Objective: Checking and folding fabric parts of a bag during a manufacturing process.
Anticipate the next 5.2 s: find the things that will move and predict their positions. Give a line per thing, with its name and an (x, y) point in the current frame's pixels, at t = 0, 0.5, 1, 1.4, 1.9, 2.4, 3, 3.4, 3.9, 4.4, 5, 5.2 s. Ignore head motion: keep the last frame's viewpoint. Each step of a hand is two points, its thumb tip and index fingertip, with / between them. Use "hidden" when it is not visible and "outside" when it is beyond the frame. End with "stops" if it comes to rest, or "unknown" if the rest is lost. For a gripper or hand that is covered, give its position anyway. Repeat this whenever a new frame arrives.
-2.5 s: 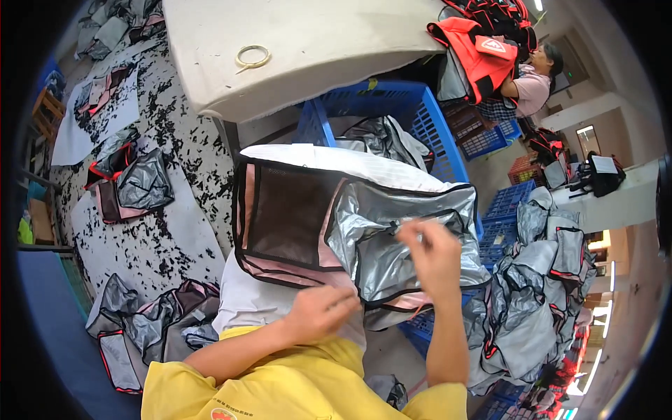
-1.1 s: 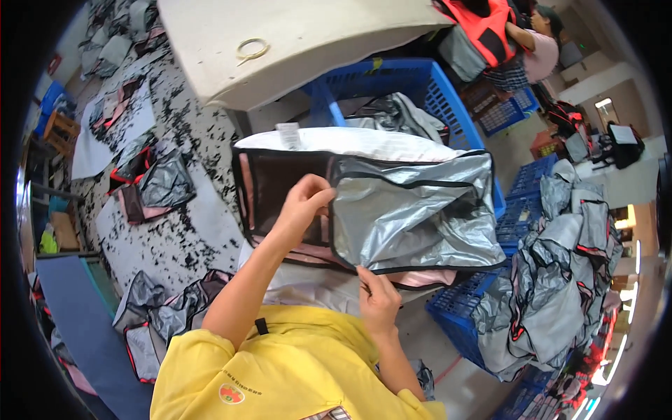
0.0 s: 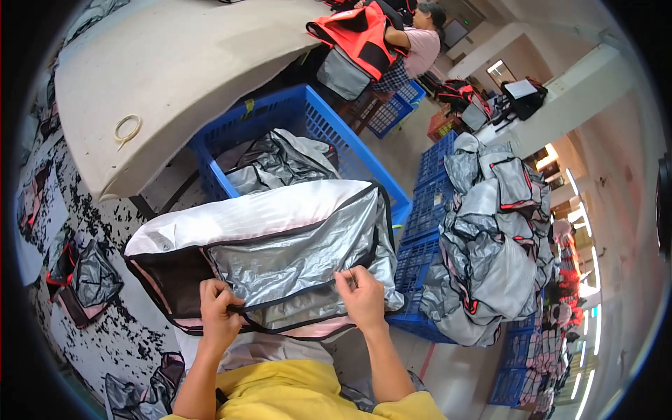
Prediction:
inside-out white and silver bag: (271, 257) (265, 261) (259, 261) (260, 262) (243, 272) (257, 264) (258, 243) (238, 248) (221, 248) (222, 241) stops
black thread snips with orange cord: (352, 283) (350, 280) (363, 274) (371, 266) (406, 223) hidden hidden hidden (204, 305) (202, 279) (197, 289) (199, 288)
left hand: (233, 310)/(237, 300) (381, 418)/(395, 382) (298, 329)/(291, 314) (137, 278)/(135, 266) (148, 262)/(152, 260) (142, 296)/(144, 291) (159, 309)/(163, 307) (165, 313)/(167, 305) (170, 313)/(171, 304) (197, 309)/(190, 300) (202, 306)/(201, 314) (202, 306)/(203, 311)
right hand: (337, 274)/(347, 280) (338, 273)/(347, 276) (349, 269)/(357, 274) (356, 262)/(367, 268) (391, 210)/(394, 225) (393, 189)/(394, 200) (408, 279)/(406, 287) (410, 234)/(421, 243) (209, 318)/(194, 295) (196, 296)/(195, 293) stops

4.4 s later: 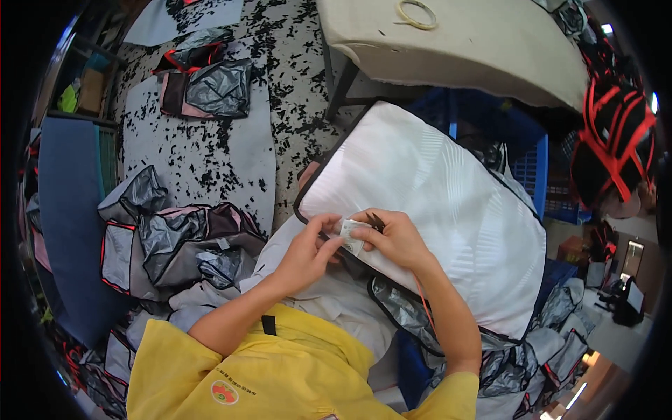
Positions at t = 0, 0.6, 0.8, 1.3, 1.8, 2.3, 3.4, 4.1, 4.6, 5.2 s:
inside-out white and silver bag: (430, 215) (429, 216) (429, 216) (430, 215) (430, 217) (429, 216) (426, 213) (428, 212) (425, 213) (448, 253)
black thread snips with orange cord: (375, 223) (368, 231) (366, 229) (369, 228) (365, 226) (384, 232) (448, 349) (528, 399) hidden hidden
left hand: (340, 240)/(338, 222) (346, 241)/(336, 245) (347, 241)/(341, 244) (347, 238)/(342, 243) (353, 243)/(346, 239) (347, 243)/(346, 243) (344, 243)/(341, 243) (331, 235)/(333, 234) (325, 209)/(321, 198) (355, 216)/(347, 205)
right hand: (355, 231)/(350, 223) (352, 232)/(351, 225) (353, 232)/(352, 225) (353, 232)/(351, 216) (349, 231)/(349, 220) (367, 251)/(363, 221) (503, 340)/(505, 287) (558, 405)/(579, 352) (523, 286)/(515, 293) (496, 371)/(497, 363)

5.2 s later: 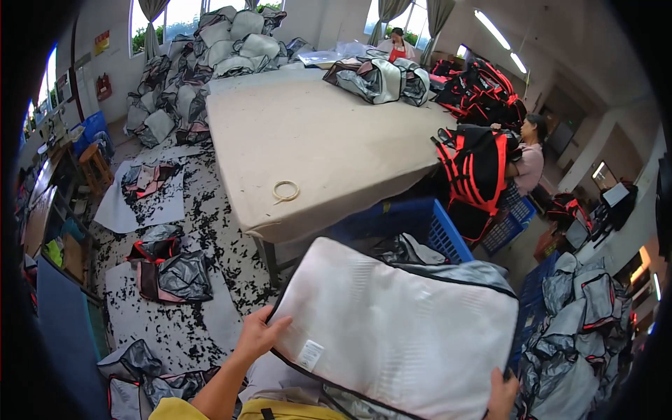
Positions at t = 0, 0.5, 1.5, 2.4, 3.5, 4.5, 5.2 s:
inside-out white and silver bag: (397, 331) (468, 391) (349, 103) stops
inside-out white and silver bag: (410, 252) (410, 252) (410, 252) (392, 289) (415, 307) (371, 346) (393, 359)
left hand: (287, 318)/(284, 316) (403, 388)/(394, 396) (259, 315)/(255, 304) (288, 342)/(288, 338) (319, 295)/(330, 301) (392, 297)/(390, 297) (443, 362)/(413, 357)

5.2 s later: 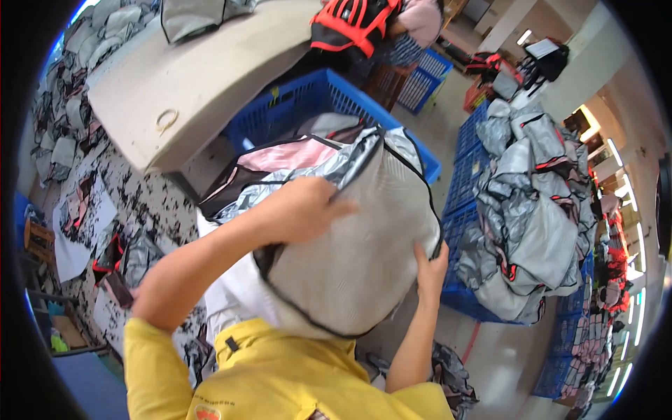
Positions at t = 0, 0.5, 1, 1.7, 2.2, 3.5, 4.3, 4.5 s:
inside-out white and silver bag: (331, 231) (301, 241) (272, 233) (273, 231) (273, 231) (333, 238) (322, 234) (324, 233)
black thread snips with orange cord: hidden hidden (324, 285) (311, 288) (307, 286) (285, 306) (431, 232) (428, 217)
left hand: (354, 208)/(322, 213) (317, 210)/(324, 221) (282, 258)/(300, 233) (288, 285)/(284, 280) (287, 282)/(283, 274) (281, 185)/(274, 181) (275, 208)/(271, 201) (274, 210)/(271, 203)
right hand: (418, 242)/(437, 236) (405, 259)/(413, 254) (314, 285)/(320, 258) (307, 293)/(311, 281) (303, 290)/(307, 278) (276, 312)/(285, 296) (420, 224)/(417, 224) (419, 214)/(417, 210)

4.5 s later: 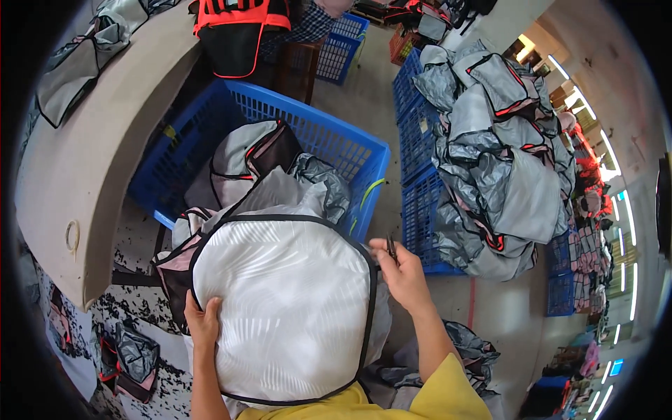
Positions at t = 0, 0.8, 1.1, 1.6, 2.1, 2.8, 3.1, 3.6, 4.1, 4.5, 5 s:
inside-out white and silver bag: (278, 299) (282, 302) (282, 303) (284, 302) (280, 296) (257, 298) (266, 304) (267, 310) (249, 323) (254, 307) (255, 305)
black thread snips with orange cord: (392, 250) (376, 264) (372, 260) (372, 258) (387, 253) (391, 250) (400, 248) (387, 266) (372, 285) (406, 321) (368, 349)
left hand: (215, 297)/(207, 290) (218, 299)/(208, 289) (216, 299)/(209, 290) (220, 298)/(210, 288) (222, 299)/(211, 293) (223, 299)/(214, 290) (219, 355)/(218, 346) (244, 376)/(234, 364) (185, 348)/(178, 337) (181, 348)/(176, 337) (180, 351)/(178, 342)
right hand: (380, 252)/(375, 244) (381, 275)/(386, 258) (380, 271)/(383, 257) (381, 272)/(384, 259) (382, 261)/(386, 247) (375, 245)/(376, 248) (385, 244)/(382, 246) (390, 246)/(382, 244) (355, 280)/(353, 281) (392, 316)/(386, 308) (358, 346)/(356, 336)

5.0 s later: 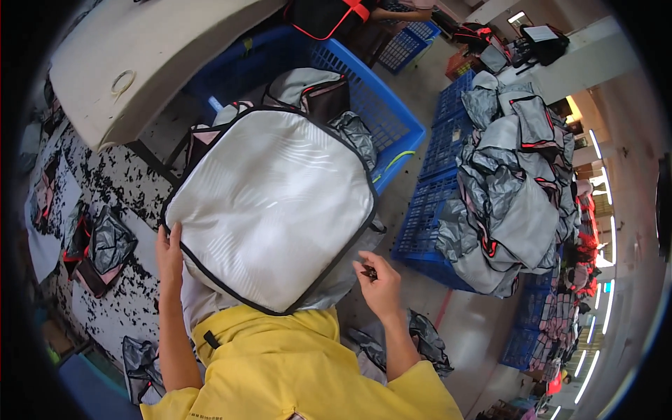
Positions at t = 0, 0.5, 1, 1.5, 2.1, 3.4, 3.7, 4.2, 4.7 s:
inside-out white and silver bag: (271, 208) (265, 200) (275, 175) (278, 196) (291, 186) (291, 213) (287, 212) (278, 210) (267, 217)
black thread snips with orange cord: (369, 272) (352, 244) (417, 237) (470, 230) (438, 178) (410, 212) (421, 216) (410, 157) (408, 168)
left hand: (177, 225)/(176, 219) (206, 247)/(202, 244) (373, 60)/(327, 78) (289, 174)/(274, 145) (166, 213)/(157, 214) (171, 232)/(166, 232) (171, 237)/(165, 230) (176, 250)/(169, 238) (176, 254)/(169, 243)
right hand: (360, 267)/(363, 253) (353, 242)/(348, 231) (425, 217)/(424, 217) (455, 225)/(453, 225) (423, 173)/(427, 189) (398, 203)/(400, 213) (409, 204)/(413, 202) (391, 146)/(400, 156) (393, 160)/(403, 170)

